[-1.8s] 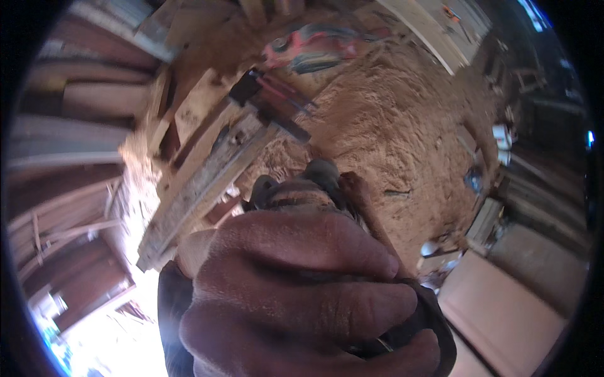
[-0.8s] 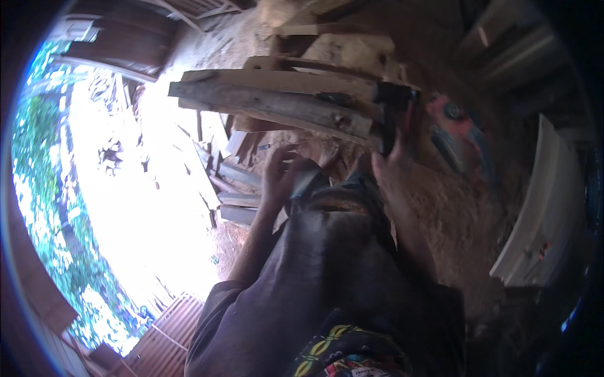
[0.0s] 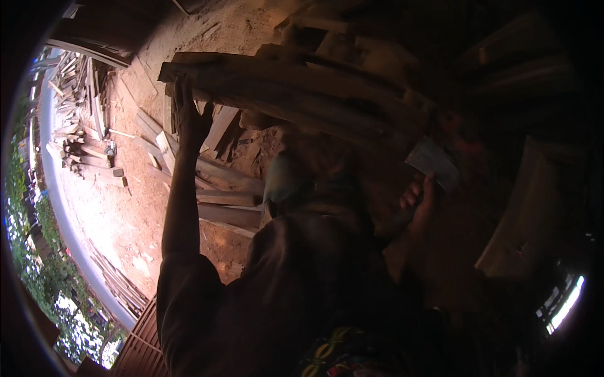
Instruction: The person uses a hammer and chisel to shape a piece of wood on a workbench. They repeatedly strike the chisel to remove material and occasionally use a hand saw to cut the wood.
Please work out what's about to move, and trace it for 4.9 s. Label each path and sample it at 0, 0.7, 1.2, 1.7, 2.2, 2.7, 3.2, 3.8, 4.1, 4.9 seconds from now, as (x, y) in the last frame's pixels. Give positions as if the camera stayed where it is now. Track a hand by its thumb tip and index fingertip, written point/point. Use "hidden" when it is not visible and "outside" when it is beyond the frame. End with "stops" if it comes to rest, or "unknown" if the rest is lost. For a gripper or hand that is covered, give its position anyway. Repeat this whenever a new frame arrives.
heavy block-headed hammer: (428, 173) (167, 104) (107, 90) (88, 112) (367, 146) (386, 242) (429, 253) (470, 245) (475, 248) (472, 231)
dark weathered wooden plank: (283, 102) (283, 102) (283, 102) (283, 102) (283, 102) (283, 102) (283, 102) (284, 94) (281, 113) (299, 111)
black and yellow handled screwdriver (chisel): (367, 107) (367, 107) (367, 107) (367, 107) (367, 107) (367, 107) (358, 94) (315, 102) (311, 126) (272, 66)
left hand: (208, 100)/(190, 75) (190, 115)/(176, 94) (215, 163)/(207, 155) (210, 184)/(210, 180) (221, 114)/(221, 99) (350, 93)/(357, 79) (337, 90)/(337, 84) (295, 110)/(306, 79) (293, 130)/(310, 101) (266, 79)/(251, 68)
right hand: (431, 173)/(416, 177) (317, 110)/(319, 126) (179, 64)/(187, 69) (232, 88)/(240, 100) (405, 153)/(405, 169) (361, 223)/(370, 226) (362, 229)/(370, 232) (388, 221)/(396, 222) (392, 218)/(399, 218) (397, 211)/(389, 217)

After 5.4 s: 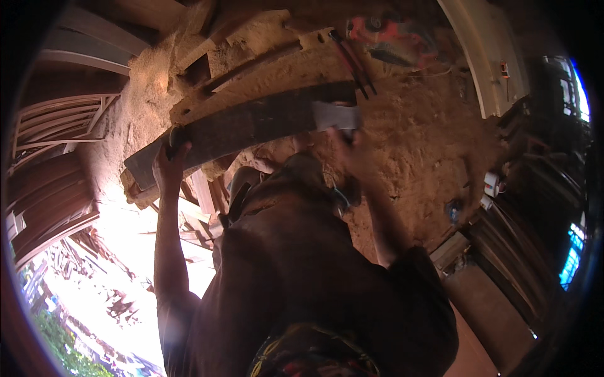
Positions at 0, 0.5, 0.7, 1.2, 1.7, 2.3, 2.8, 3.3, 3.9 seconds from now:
heavy block-headed hammer: (338, 122) (318, 120) (359, 108) (389, 135) (404, 130) (391, 103) (389, 99) (402, 105) (419, 113)
black and yellow handled screwdriver (chisel): (175, 139) (175, 143) (177, 140) (192, 168) (287, 144) (331, 128) (325, 122) (154, 172) (356, 154)
left hand: (189, 143)/(172, 145) (194, 142)/(177, 147) (193, 139)/(177, 144) (201, 162)/(191, 171) (309, 145)/(290, 140) (342, 124)/(340, 126) (341, 129)/(331, 127) (163, 174)/(158, 159) (351, 164)/(350, 137)
right hand: (332, 131)/(339, 126) (314, 130)/(324, 128) (349, 114)/(355, 116) (378, 137)/(379, 141) (399, 137)/(399, 131) (388, 122)/(389, 110) (383, 109)/(390, 94) (382, 102)/(391, 93) (402, 115)/(410, 113)

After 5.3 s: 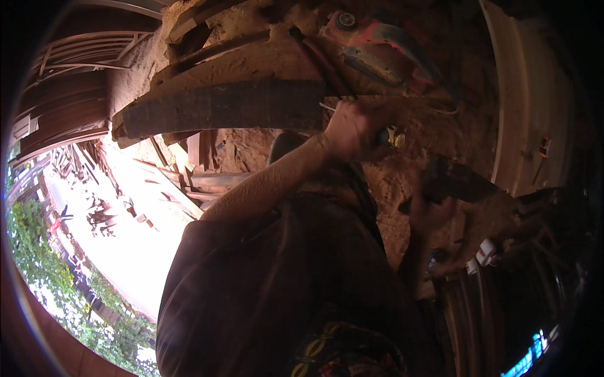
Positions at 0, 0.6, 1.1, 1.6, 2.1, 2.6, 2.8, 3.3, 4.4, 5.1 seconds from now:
heavy block-headed hammer: (451, 182) (443, 170) (430, 164) (441, 89) (445, 76) (473, 145) (463, 158) (480, 151) (452, 103) (459, 167)
black and yellow handled screwdriver (chisel): (377, 132) (297, 118) (296, 102) (319, 147) (324, 138) (388, 113) (388, 108) (387, 92) (391, 91) (388, 102)
left hand: (390, 140)/(396, 123) (309, 134)/(300, 81) (305, 116)/(297, 62) (350, 152)/(351, 131) (350, 147)/(353, 127) (398, 126)/(407, 104) (400, 118)/(405, 97) (401, 102)/(395, 83) (398, 94)/(398, 82) (396, 106)/(404, 91)
right hand: (414, 170)/(423, 173) (404, 166)/(407, 179) (395, 163)/(398, 177) (407, 89)/(423, 75) (433, 79)/(437, 67) (444, 137)/(460, 129) (432, 154)/(443, 150) (442, 144)/(451, 146) (432, 112)/(447, 114) (429, 167)/(432, 180)

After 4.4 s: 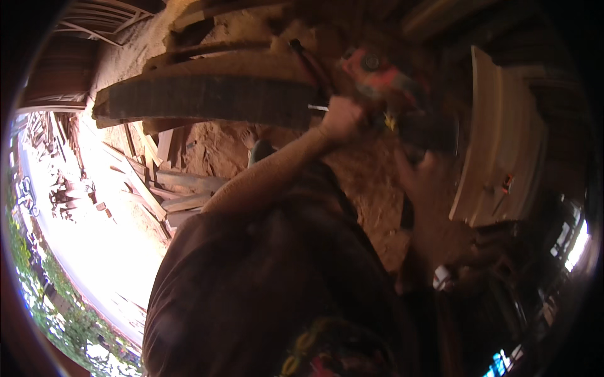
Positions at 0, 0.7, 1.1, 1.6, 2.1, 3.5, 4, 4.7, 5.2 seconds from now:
heavy block-headed hammer: (425, 137) (422, 194) (506, 223) (414, 188) (395, 200) (362, 170) (359, 174) (369, 176) (319, 150)
black and yellow handled screwdriver (chisel): (371, 119) (366, 128) (361, 117) (353, 142) (339, 150) (322, 150) (320, 146) (298, 151) (218, 100)
left hand: (377, 122)/(379, 111) (373, 133)/(383, 120) (367, 126)/(373, 107) (356, 155)/(368, 144) (345, 154)/(354, 144) (319, 168)/(321, 159) (318, 168)/(321, 157) (312, 166)/(322, 149) (223, 106)/(227, 88)
right hand: (405, 143)/(419, 146) (394, 191)/(395, 203) (477, 180)/(475, 190) (386, 190)/(388, 193) (370, 196)/(370, 205) (336, 168)/(334, 165) (336, 167)/(339, 166) (342, 182)/(347, 187) (285, 177)/(300, 174)

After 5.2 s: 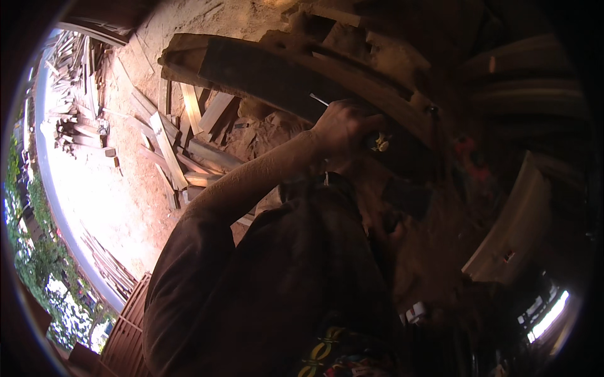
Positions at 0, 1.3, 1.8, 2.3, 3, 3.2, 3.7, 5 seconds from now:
heavy block-headed hammer: (408, 202) (425, 170) (434, 175) (491, 194) (413, 156) (431, 188) (433, 218) (404, 176)
black and yellow handled screwdriver (chisel): (365, 133) (367, 120) (371, 112) (367, 108) (371, 121) (369, 137) (365, 132) (357, 135)
left hand: (367, 141)/(383, 130) (373, 125)/(376, 109) (382, 120)/(385, 107) (375, 116)/(379, 99) (372, 133)/(379, 117) (368, 143)/(378, 130) (369, 141)/(373, 126) (374, 166)/(400, 124)
right hand: (374, 214)/(382, 213) (391, 172)/(398, 176) (393, 178)/(396, 185) (440, 180)/(450, 182) (388, 167)/(401, 170) (396, 195)/(401, 201) (415, 192)/(413, 199) (374, 188)/(375, 193)

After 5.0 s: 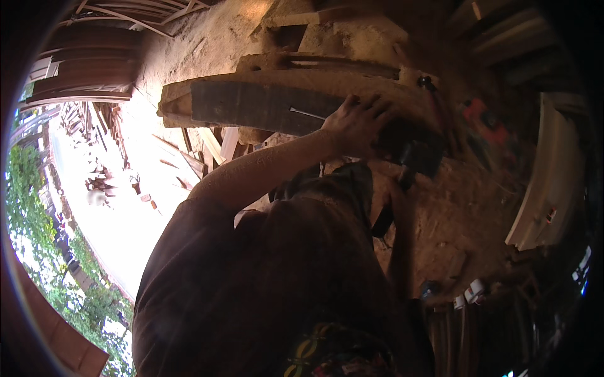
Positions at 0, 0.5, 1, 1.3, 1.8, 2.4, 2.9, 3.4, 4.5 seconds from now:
heavy block-headed hammer: (415, 158) (447, 197) (400, 154) (400, 153) (404, 157) (408, 153) (395, 148) (353, 130) (353, 130)
black and yellow handled screwdriver (chisel): (357, 129) (356, 126) (353, 126) (357, 127) (361, 115) (348, 141) (358, 177) (301, 161) (329, 180)
left hand: (383, 156)/(396, 105) (370, 153)/(390, 94) (369, 154)/(391, 97) (368, 146)/(389, 113) (374, 134)/(380, 115) (372, 155)/(365, 145) (385, 195)/(382, 186) (318, 155)/(311, 153) (346, 174)/(339, 175)
right hand: (390, 178)/(391, 182) (409, 172)/(410, 175) (360, 172)/(365, 171) (378, 175)/(380, 177) (374, 177)/(378, 179) (385, 176)/(397, 169) (379, 176)/(396, 157) (387, 148)/(400, 127) (431, 145)/(443, 118)

